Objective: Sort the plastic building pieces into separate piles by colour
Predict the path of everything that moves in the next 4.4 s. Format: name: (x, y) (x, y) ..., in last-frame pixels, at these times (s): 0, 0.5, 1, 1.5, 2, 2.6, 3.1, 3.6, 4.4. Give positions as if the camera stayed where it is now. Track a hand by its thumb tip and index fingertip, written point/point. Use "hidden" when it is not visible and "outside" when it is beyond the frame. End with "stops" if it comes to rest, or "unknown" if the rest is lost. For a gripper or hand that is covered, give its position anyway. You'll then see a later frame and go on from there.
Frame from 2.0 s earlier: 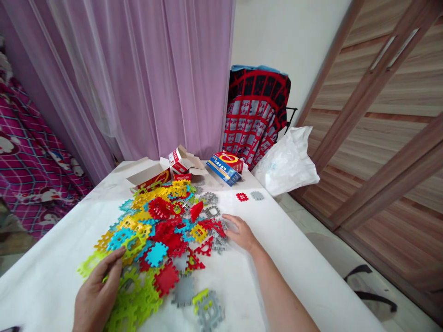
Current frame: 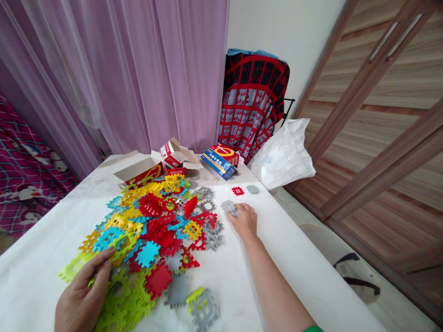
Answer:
grey square building piece: (228, 207) (226, 194) (224, 196) (224, 198) (225, 198) (224, 198) (224, 196) (223, 192) (223, 192)
right hand: (229, 212)/(234, 206) (224, 199)/(230, 196) (227, 198)/(231, 207) (227, 204)/(225, 196) (230, 204)/(229, 197) (227, 202)/(227, 196) (226, 201)/(228, 197) (227, 197)/(226, 194) (228, 197)/(226, 193)

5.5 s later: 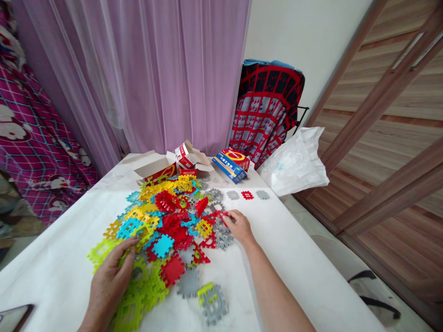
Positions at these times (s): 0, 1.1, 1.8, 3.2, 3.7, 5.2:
grey square frame piece: (224, 220) (231, 216) (238, 216) (242, 213) (240, 213) (233, 193)
right hand: (224, 216)/(223, 216) (235, 213)/(230, 221) (247, 220)/(239, 210) (239, 220)/(243, 212) (241, 220)/(242, 211) (233, 198)/(238, 194)

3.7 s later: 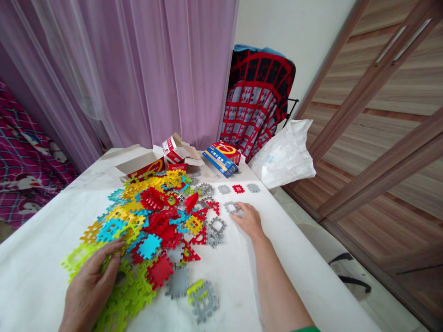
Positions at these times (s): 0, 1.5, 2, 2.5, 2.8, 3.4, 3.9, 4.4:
grey square frame piece: (231, 207) (224, 188) stops
right hand: (232, 214)/(233, 206) (224, 192)/(229, 188) (224, 193)/(229, 188) (223, 194)/(229, 189) (223, 194)/(229, 189) (228, 192)/(229, 189) (227, 211)/(224, 212) (226, 221)/(223, 221)

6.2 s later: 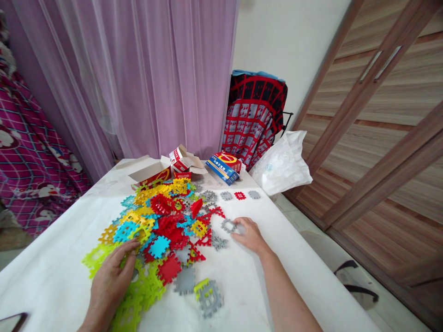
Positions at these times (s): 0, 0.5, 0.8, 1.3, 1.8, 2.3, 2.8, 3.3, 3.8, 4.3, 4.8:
grey square frame piece: (229, 226) (233, 218) (236, 203) (227, 195) stops
right hand: (234, 235)/(232, 226) (236, 225)/(239, 219) (231, 203)/(236, 199) (228, 198)/(233, 195) (227, 199)/(231, 196) (228, 200)/(232, 196) (227, 201)/(232, 195) (226, 201)/(232, 195) (227, 201)/(232, 195) (226, 201)/(232, 196) (230, 204)/(232, 199)

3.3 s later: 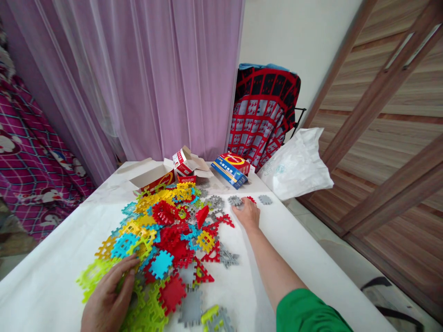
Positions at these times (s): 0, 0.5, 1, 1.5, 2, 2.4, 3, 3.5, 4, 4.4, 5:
left hand: (134, 273)/(138, 263) (135, 274)/(138, 263) (135, 273)/(138, 263) (125, 271)/(133, 260) (93, 286)/(104, 268) (94, 289)/(92, 273) (93, 290)/(101, 275) (96, 288)/(104, 273) (102, 276)/(109, 261) (101, 280)/(106, 267) (103, 279)/(106, 266)
right hand: (234, 206)/(241, 200) (235, 207)/(241, 200) (235, 207)/(241, 201) (239, 210)/(242, 205) (249, 227)/(248, 220) (248, 237)/(245, 230) (244, 248)/(238, 241) (230, 246)/(224, 238) (218, 213)/(214, 203) (214, 208)/(210, 204) (227, 205)/(223, 208)

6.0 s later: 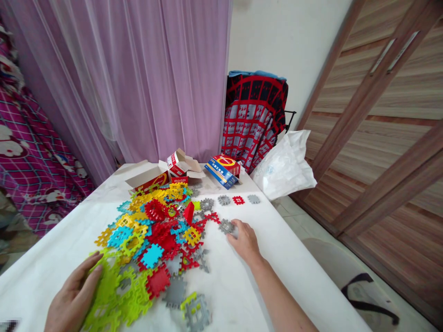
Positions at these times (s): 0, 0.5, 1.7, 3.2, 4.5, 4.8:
grey gear piece: (226, 227) (229, 227) (235, 225) (224, 199) stops
right hand: (232, 234)/(230, 224) (235, 234)/(232, 221) (236, 232)/(240, 221) (225, 203)/(233, 194) (241, 221)/(235, 221) (236, 238)/(227, 225)

